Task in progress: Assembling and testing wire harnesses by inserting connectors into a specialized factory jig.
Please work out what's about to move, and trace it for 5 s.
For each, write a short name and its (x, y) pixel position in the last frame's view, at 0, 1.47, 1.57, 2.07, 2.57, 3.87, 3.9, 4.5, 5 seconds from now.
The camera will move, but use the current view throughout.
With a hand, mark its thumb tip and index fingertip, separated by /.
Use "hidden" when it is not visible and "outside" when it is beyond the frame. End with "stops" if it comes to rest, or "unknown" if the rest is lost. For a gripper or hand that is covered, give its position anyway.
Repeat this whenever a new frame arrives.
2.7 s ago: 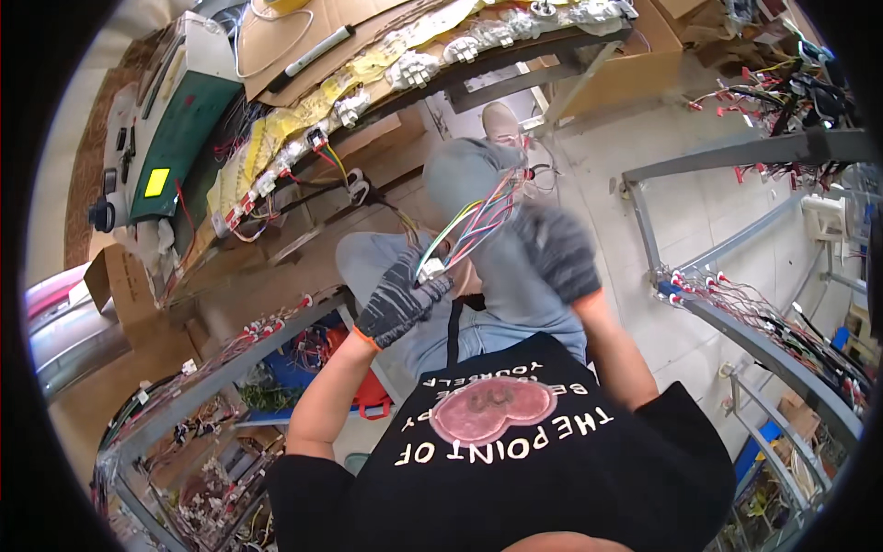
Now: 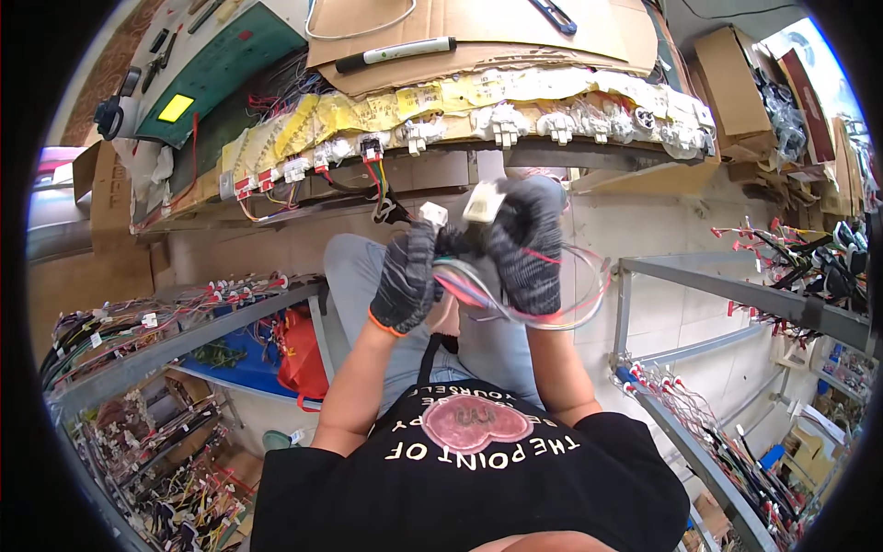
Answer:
multicolored wire harness with white connectors: (476, 287) (464, 223) (472, 217) (451, 281) (439, 262) (535, 227) (538, 223) (478, 270) (457, 263)
left hand: (438, 233)/(442, 238) (426, 180)/(431, 164) (434, 182)/(413, 161) (554, 326)/(547, 293) (535, 265)/(544, 252) (563, 242)/(551, 225) (560, 250)/(543, 220) (594, 299)/(587, 284) (557, 240)/(558, 228)
right hand: (479, 218)/(499, 192) (577, 239)/(518, 194) (603, 232)/(567, 197) (482, 326)/(488, 304) (556, 260)/(578, 234) (603, 215)/(587, 199) (613, 207)/(602, 189) (555, 314)/(557, 293) (586, 220)/(596, 197)

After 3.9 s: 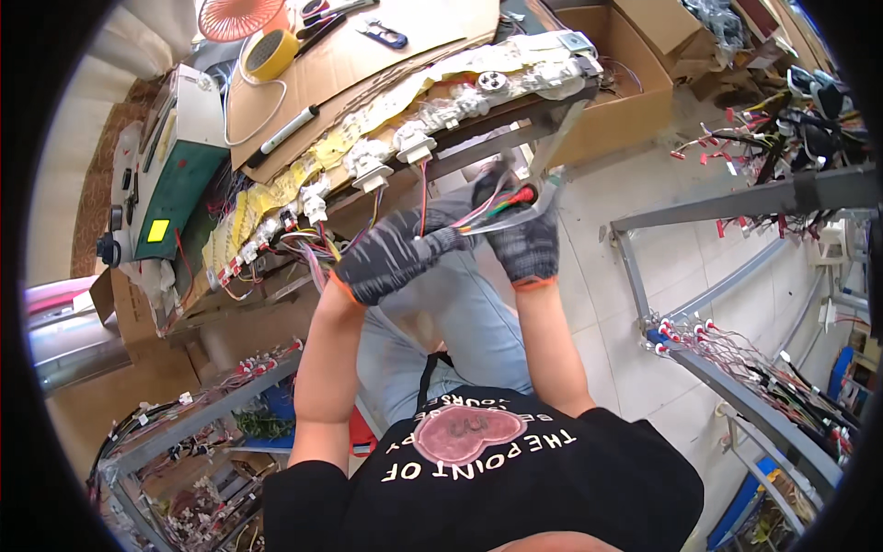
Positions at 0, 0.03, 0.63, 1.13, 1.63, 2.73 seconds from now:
multicolored wire harness with white connectors: (448, 229) (454, 224) (410, 284) (391, 284) (381, 277) (479, 266)
left hand: (458, 234)/(455, 222) (460, 243)/(449, 220) (535, 276)/(527, 263) (485, 232)/(484, 220) (489, 215)/(486, 185) (610, 227)/(571, 210)
right hand: (524, 190)/(504, 181) (537, 178)/(521, 166) (503, 303)/(497, 282) (488, 204)/(491, 178) (473, 152)/(478, 137) (448, 283)/(452, 269)

